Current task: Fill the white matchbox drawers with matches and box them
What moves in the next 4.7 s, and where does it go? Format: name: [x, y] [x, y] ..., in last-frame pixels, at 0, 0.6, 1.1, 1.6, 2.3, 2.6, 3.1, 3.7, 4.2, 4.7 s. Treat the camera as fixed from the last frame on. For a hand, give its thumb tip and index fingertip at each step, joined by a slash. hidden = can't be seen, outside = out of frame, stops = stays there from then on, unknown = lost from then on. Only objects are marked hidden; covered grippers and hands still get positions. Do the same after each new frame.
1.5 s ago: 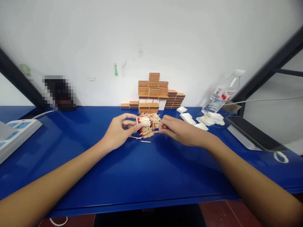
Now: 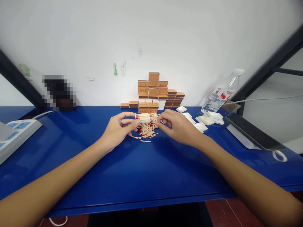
white matchbox drawer with matches: [143, 118] [137, 114] [138, 114] [141, 116] hidden hidden hidden hidden hidden hidden
orange-brown matchbox sleeve: [172, 91] [172, 91] [167, 98] [153, 113] [143, 120] [143, 125] [119, 102] [125, 103] stops
white matchbox drawer: [187, 115] [187, 115] [187, 115] [187, 115] [187, 115] [187, 115] [187, 115] [187, 117] [187, 118] [146, 128]
left hand: [142, 122]/[137, 116] [137, 118]/[132, 114] [137, 118]/[133, 113] [140, 121]/[136, 116] [143, 127]/[138, 120] [147, 135]/[143, 121] [121, 103]/[120, 103] [123, 107]/[119, 106] [130, 116]/[128, 113] [144, 138]/[145, 121]
right hand: [158, 123]/[160, 124] [178, 91]/[180, 96] [170, 91]/[176, 103] [156, 108]/[162, 120] [147, 125]/[141, 116] [148, 129]/[141, 116] [163, 115]/[160, 113] [177, 107]/[174, 110] [183, 122]/[191, 123] [147, 136]/[141, 126]

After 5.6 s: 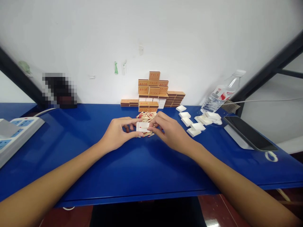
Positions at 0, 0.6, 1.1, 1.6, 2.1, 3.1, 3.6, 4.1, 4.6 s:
white matchbox drawer: [143, 127] [137, 120] [138, 121] [143, 128] [134, 115] [143, 125] [139, 120] [139, 119] [145, 130]
red-tipped wooden match: hidden [153, 137] [152, 139] [146, 130] hidden hidden hidden hidden hidden
red-tipped wooden match: hidden [136, 137] [136, 137] [136, 137] [135, 136] [143, 124] hidden hidden hidden
left hand: [144, 135]/[144, 121] [138, 127]/[136, 115] [139, 128]/[138, 116] [146, 136]/[146, 123] [136, 121]/[133, 110] [146, 132]/[143, 119] [140, 126]/[138, 115] [140, 125]/[138, 115] [147, 137]/[146, 124]
right hand: [150, 127]/[151, 129] [157, 133]/[159, 136] [155, 136]/[157, 139] [149, 129]/[148, 130] [138, 139]/[139, 137] [147, 124]/[147, 125] [150, 135]/[150, 134] [153, 136]/[154, 138] [148, 129]/[148, 130]

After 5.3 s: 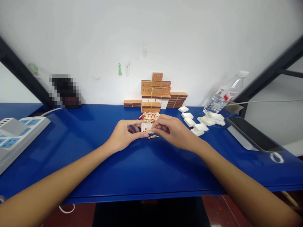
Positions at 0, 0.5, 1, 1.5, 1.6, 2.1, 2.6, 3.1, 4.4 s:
white matchbox drawer: [147, 127] [148, 130] [144, 123] [144, 124] [145, 125] [148, 130] [148, 127] [142, 118] [143, 124]
pinch of red-tipped matches: [153, 137] [152, 137] [151, 137] [154, 135] [155, 128] [149, 132] [150, 124] hidden hidden
pinch of red-tipped matches: hidden hidden hidden hidden hidden hidden hidden [150, 131] [157, 129]
left hand: [149, 135]/[148, 123] [150, 137]/[150, 126] [146, 129]/[144, 118] [146, 129]/[144, 119] [147, 131]/[145, 120] [151, 137]/[149, 125] [150, 134]/[148, 122] [143, 125]/[141, 115] [145, 129]/[143, 119]
right hand: [154, 130]/[154, 132] [153, 131]/[151, 134] [156, 138]/[155, 137] [158, 133]/[160, 136] [159, 128]/[161, 130] [153, 131]/[153, 132] [154, 125]/[153, 127] [153, 134]/[152, 134] [161, 129]/[163, 131]

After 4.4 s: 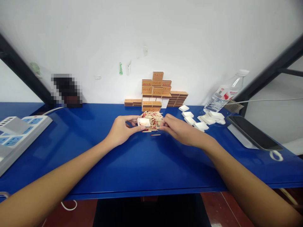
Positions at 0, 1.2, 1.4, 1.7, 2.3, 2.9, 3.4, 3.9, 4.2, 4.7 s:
white matchbox drawer: [144, 122] [149, 128] [149, 128] [149, 126] [149, 126] [151, 129] stops
pinch of red-tipped matches: [157, 127] [151, 129] [151, 129] [150, 127] [150, 126] [151, 128] stops
left hand: [145, 127]/[144, 118] [152, 134]/[150, 123] [152, 134]/[150, 123] [151, 132]/[150, 123] [151, 132]/[150, 122] [152, 136]/[151, 124] stops
right hand: [162, 127]/[163, 130] [155, 129]/[155, 129] [155, 129]/[155, 128] [156, 125]/[156, 125] [155, 125]/[155, 126] [156, 127]/[158, 130] [155, 128]/[158, 128] [156, 127]/[158, 129] [156, 126]/[158, 128] [155, 128]/[156, 130]

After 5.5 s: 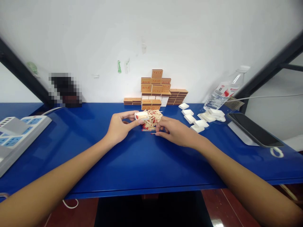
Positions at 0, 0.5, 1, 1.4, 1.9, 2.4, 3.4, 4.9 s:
white matchbox drawer: [142, 116] [145, 120] [145, 120] [146, 120] [146, 120] [150, 129] [141, 116] [149, 129]
pinch of red-tipped matches: [153, 132] [152, 130] [153, 130] [153, 131] [154, 123] [150, 126] hidden hidden
red-tipped wooden match: hidden hidden [147, 133] [147, 133] [147, 133] [146, 133] [145, 133] [150, 127]
left hand: [144, 121]/[141, 113] [147, 125]/[144, 115] [146, 125]/[145, 115] [147, 126]/[144, 115] [149, 127]/[147, 118] [149, 135]/[149, 125] [141, 121]/[138, 113] [150, 135]/[151, 126]
right hand: [158, 132]/[159, 134] [157, 131]/[157, 129] [157, 130]/[160, 132] [157, 130]/[158, 132] [161, 122]/[162, 125] [155, 125]/[156, 127] [148, 135]/[149, 132] [152, 128]/[153, 128]

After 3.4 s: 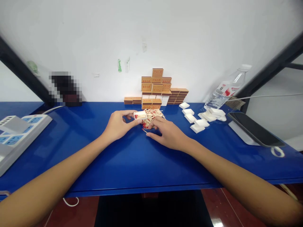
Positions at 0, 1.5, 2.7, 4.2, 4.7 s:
white matchbox drawer: [141, 115] [150, 128] [150, 128] [144, 117] [142, 115]
red-tipped wooden match: [145, 132] [150, 126] hidden hidden hidden
left hand: [141, 120]/[139, 112] [150, 134]/[151, 125] [151, 134]/[151, 125] [146, 122]/[144, 114] [145, 120]/[142, 113]
right hand: [148, 134]/[150, 131] [152, 127]/[153, 127] [155, 128]/[155, 128] [160, 119]/[159, 121] [155, 129]/[156, 130]

